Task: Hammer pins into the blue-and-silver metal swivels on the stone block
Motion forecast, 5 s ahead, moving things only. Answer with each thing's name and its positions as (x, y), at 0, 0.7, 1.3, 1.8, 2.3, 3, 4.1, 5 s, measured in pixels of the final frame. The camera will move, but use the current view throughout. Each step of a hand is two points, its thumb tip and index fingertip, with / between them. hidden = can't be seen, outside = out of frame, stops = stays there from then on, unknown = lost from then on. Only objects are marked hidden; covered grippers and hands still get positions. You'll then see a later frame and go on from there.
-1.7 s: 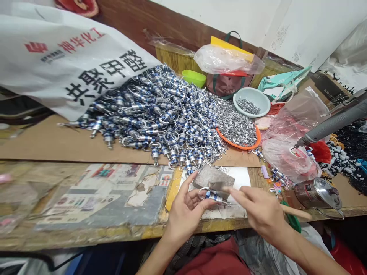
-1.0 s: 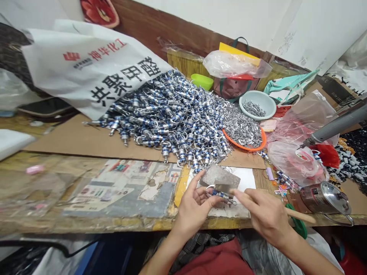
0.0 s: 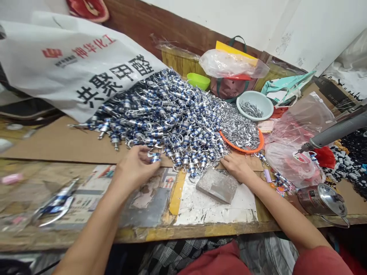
wooden-handled hammer: (266, 201) (272, 207) stops
blue-and-silver metal swivel: (153, 157) (211, 191) (208, 190) (209, 194) (212, 200) (217, 201) (218, 210) (220, 205)
left hand: (161, 156)/(152, 148) (210, 196)/(211, 182) (209, 195)/(212, 183) (212, 197)/(214, 196) (213, 203)/(215, 200) (213, 205)/(212, 204) (216, 202)/(216, 200) (219, 203)/(205, 179)
right hand: (225, 163)/(223, 166) (229, 162)/(225, 159) (215, 192)/(212, 195) (214, 194)/(212, 196) (218, 202)/(214, 203) (224, 217)/(216, 217) (223, 222)/(221, 210) (225, 190)/(221, 189)

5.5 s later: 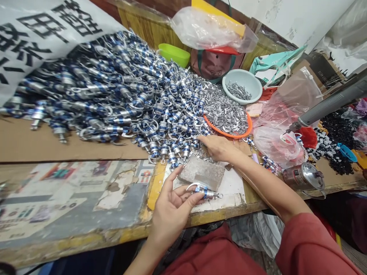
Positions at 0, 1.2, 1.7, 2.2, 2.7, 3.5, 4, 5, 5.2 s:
wooden-handled hammer: (251, 186) (257, 186) (250, 190) (261, 186) hidden hidden hidden (258, 189) (258, 189)
blue-and-silver metal swivel: (205, 192) (204, 191) (205, 191) (206, 191) (205, 190) (205, 185) (204, 186) (205, 190) (205, 198)
left hand: (203, 189)/(181, 166) (202, 190)/(181, 167) (203, 189)/(179, 166) (203, 190)/(183, 168) (197, 190)/(199, 189) (197, 189)/(202, 190) (197, 189)/(200, 189) (200, 193)/(203, 192) (200, 196)/(203, 198)
right hand: (208, 146)/(200, 142) (238, 164)/(237, 162) (243, 192)/(228, 180) (251, 185)/(247, 169) (217, 166)/(211, 162) (222, 160)/(219, 159) (228, 162)/(221, 164) (217, 200)/(207, 197) (215, 197)/(206, 198)

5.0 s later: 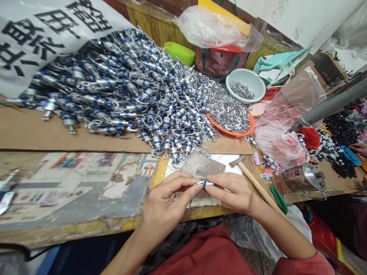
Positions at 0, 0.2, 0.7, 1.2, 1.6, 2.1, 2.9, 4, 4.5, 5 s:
blue-and-silver metal swivel: (205, 184) (205, 192) (205, 187) stops
left hand: (200, 187)/(203, 186) (200, 190)/(203, 192) (203, 187)/(193, 165) (203, 185)/(187, 164) (203, 186)/(188, 164) stops
right hand: (216, 194)/(207, 192) (215, 192)/(205, 192) (217, 154)/(210, 156) (215, 154)/(211, 154) (208, 177)/(202, 182) (199, 183)/(197, 184) (198, 181)/(196, 179) (204, 179)/(199, 181) (216, 178)/(213, 182) (204, 180)/(201, 182)

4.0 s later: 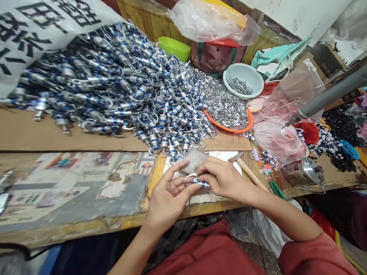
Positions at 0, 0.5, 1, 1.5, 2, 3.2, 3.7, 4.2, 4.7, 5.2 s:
wooden-handled hammer: (257, 182) (257, 182) (257, 182) (259, 185) (251, 183) (250, 179) stops
right hand: (202, 176)/(198, 178) (214, 174)/(212, 178) (203, 176)/(200, 178) (241, 163)/(243, 156) (235, 186)/(223, 169) (238, 119)/(233, 117) (234, 120)/(232, 120) (204, 169)/(198, 170) (202, 173)/(193, 169) (212, 168)/(206, 166)

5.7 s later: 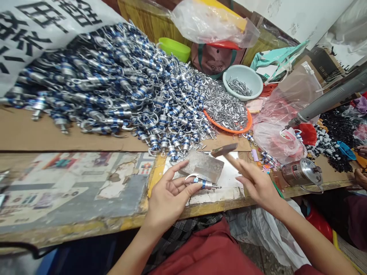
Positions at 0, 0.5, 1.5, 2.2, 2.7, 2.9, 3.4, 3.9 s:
wooden-handled hammer: (249, 176) (244, 190) (252, 182) (252, 182) (252, 182) (252, 182) (252, 182) hidden
left hand: (202, 181)/(187, 162) (203, 182)/(185, 160) (198, 184)/(199, 179) (196, 185)/(199, 183) (199, 186)/(204, 188) (205, 196)/(200, 171) (207, 186)/(189, 160) (205, 184)/(188, 157)
right hand: (239, 178)/(235, 162) (240, 190)/(224, 178) (216, 146)/(211, 147) (208, 193)/(201, 185) (212, 190)/(205, 191) (210, 192)/(207, 191) (218, 141)/(213, 130) (214, 175)/(203, 179)

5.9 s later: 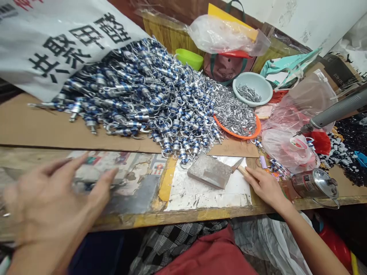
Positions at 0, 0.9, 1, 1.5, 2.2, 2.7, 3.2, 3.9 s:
blue-and-silver metal swivel: hidden (190, 160) (206, 176) (206, 187) (210, 191) (213, 194) (214, 189) (213, 188)
left hand: (122, 163)/(102, 146) (186, 164)/(191, 158) (203, 179)/(208, 172) (211, 190)/(208, 165) (205, 187)/(208, 186) (209, 189)/(211, 190) (213, 188)/(201, 165) (211, 187)/(196, 165)
right hand: (247, 173)/(244, 166) (239, 120)/(238, 121) (241, 119)/(239, 119) (216, 182)/(209, 185) (213, 201)/(214, 192) (222, 199)/(210, 196) (235, 162)/(231, 163) (240, 148)/(235, 149)

